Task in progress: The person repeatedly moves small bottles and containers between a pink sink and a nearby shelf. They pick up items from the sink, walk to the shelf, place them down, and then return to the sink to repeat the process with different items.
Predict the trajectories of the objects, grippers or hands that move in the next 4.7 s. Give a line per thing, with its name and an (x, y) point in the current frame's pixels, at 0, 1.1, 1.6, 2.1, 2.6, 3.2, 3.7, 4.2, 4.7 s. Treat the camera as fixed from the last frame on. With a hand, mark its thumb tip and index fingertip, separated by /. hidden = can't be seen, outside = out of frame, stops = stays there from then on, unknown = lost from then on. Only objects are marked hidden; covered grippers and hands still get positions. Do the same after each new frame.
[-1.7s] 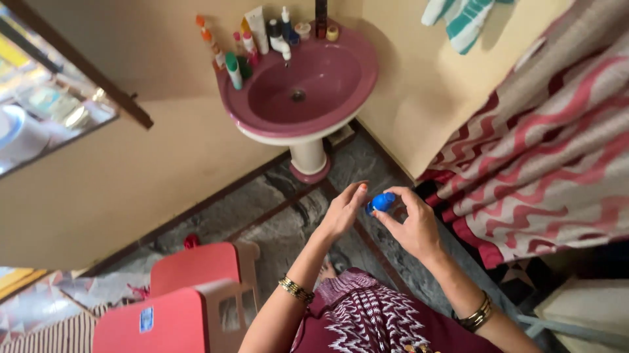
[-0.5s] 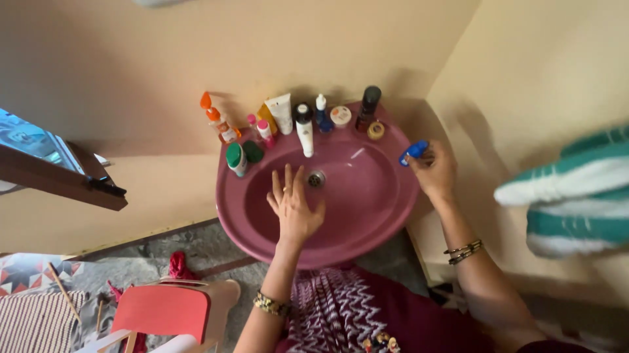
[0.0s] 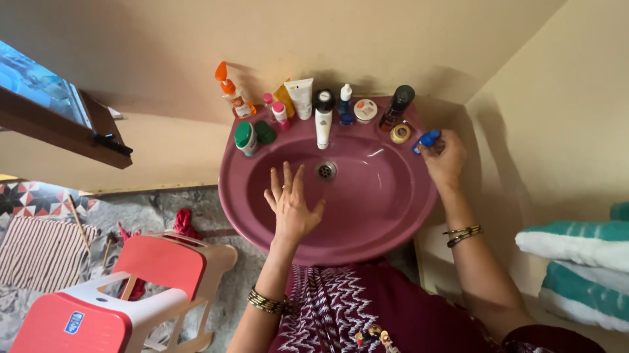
small blue bottle: (427, 141) (390, 182) hidden hidden hidden hidden hidden hidden hidden
left hand: (322, 204)/(300, 167) (217, 300)/(205, 280) outside outside outside outside outside unknown
right hand: (420, 145)/(436, 135) (270, 232)/(267, 224) outside outside outside outside outside unknown

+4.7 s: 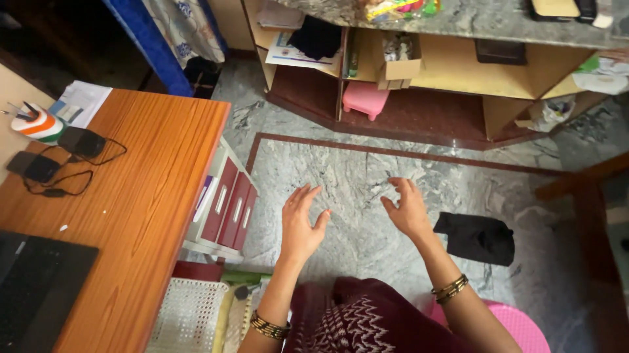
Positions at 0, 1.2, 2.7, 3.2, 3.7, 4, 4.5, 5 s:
left hand: (328, 212)/(318, 188) (284, 33)/(275, 11) outside outside outside outside outside outside
right hand: (383, 198)/(390, 180) (331, 41)/(335, 28) outside outside outside outside outside outside

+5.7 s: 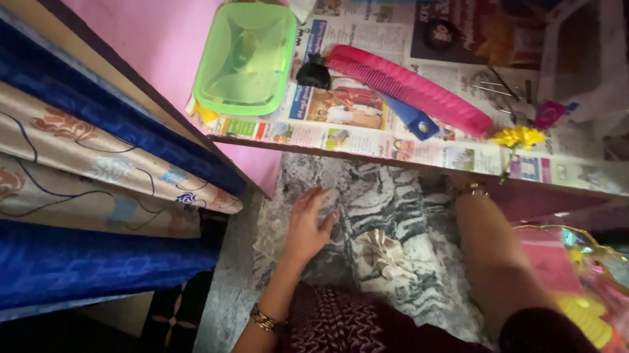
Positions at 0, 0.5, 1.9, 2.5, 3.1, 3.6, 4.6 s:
small brown bottle with yellow-marked cap: hidden (364, 242) outside hidden hidden hidden hidden
left hand: (334, 214)/(328, 189) (353, 257)/(345, 226) outside outside outside unknown
right hand: (441, 138)/(446, 126) (359, 247)/(356, 226) outside outside unknown

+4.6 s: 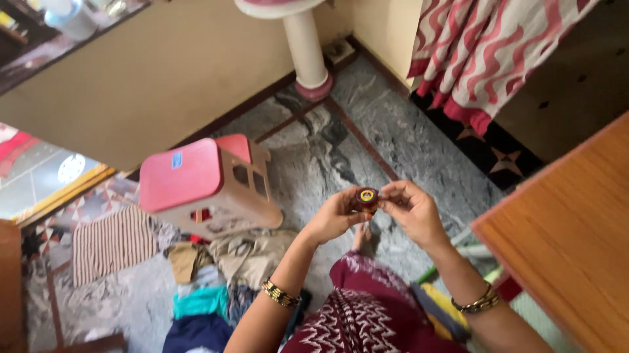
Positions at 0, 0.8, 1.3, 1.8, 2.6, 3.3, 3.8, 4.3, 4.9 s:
small brown bottle with yellow-marked cap: (366, 199) (367, 30) outside outside outside outside outside hidden hidden
left hand: (368, 217)/(374, 196) (372, 64)/(367, 17) outside outside outside outside outside (312, 88)/(287, 93) (339, 181)/(326, 204)
right hand: (382, 203)/(384, 191) (372, 59)/(373, 40) outside outside outside outside outside (279, 39)/(269, 63) (311, 162)/(272, 175)

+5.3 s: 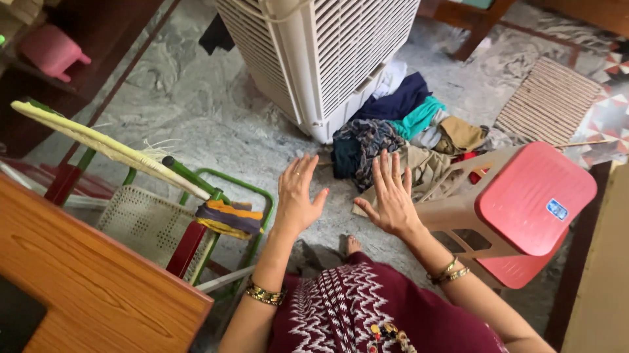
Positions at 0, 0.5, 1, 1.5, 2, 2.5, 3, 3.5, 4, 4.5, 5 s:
left hand: (325, 190)/(314, 155) (296, 145)/(255, 101) (182, 58)/(145, 45) (93, 76)/(63, 56) (45, 43)/(3, 38) (7, 19)/outside outside outside outside outside outside
right hand: (355, 199)/(378, 156) (321, 152)/(334, 109) (231, 101)/(234, 66) (126, 82)/(116, 48) outside (74, 18)/outside outside outside outside outside outside

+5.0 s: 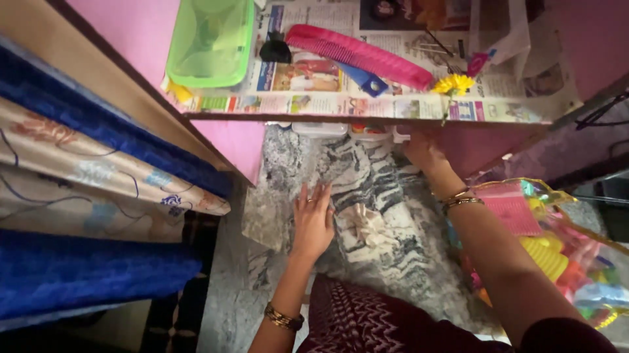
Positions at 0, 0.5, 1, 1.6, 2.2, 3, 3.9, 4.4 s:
white rectangular plastic tray: (401, 135) (401, 140) (398, 138) (397, 193) (392, 194) (330, 197) (341, 190) (339, 208)
small dark bottle with blue cap: (433, 127) (433, 127) (433, 127) (433, 127) (407, 212) (399, 234) (367, 233) (349, 233)
crumpled beige cloth: (366, 227) (366, 227) (366, 227) (366, 227) (366, 227) (366, 227) (361, 242) (358, 251)
left hand: (328, 209)/(328, 183) (323, 196)/(325, 173) (338, 193)/(343, 172) (379, 210)/(364, 191) (379, 205)/(367, 208) (325, 203)/(328, 193) (323, 185)/(318, 186) (324, 201)/(324, 201)
right hand: (404, 140)/(405, 121) (417, 135)/(416, 120) (415, 150)/(406, 138) (398, 240)/(389, 225) (408, 213)/(412, 200) (384, 227)/(384, 222) (335, 209)/(328, 200) (349, 246)/(349, 247)

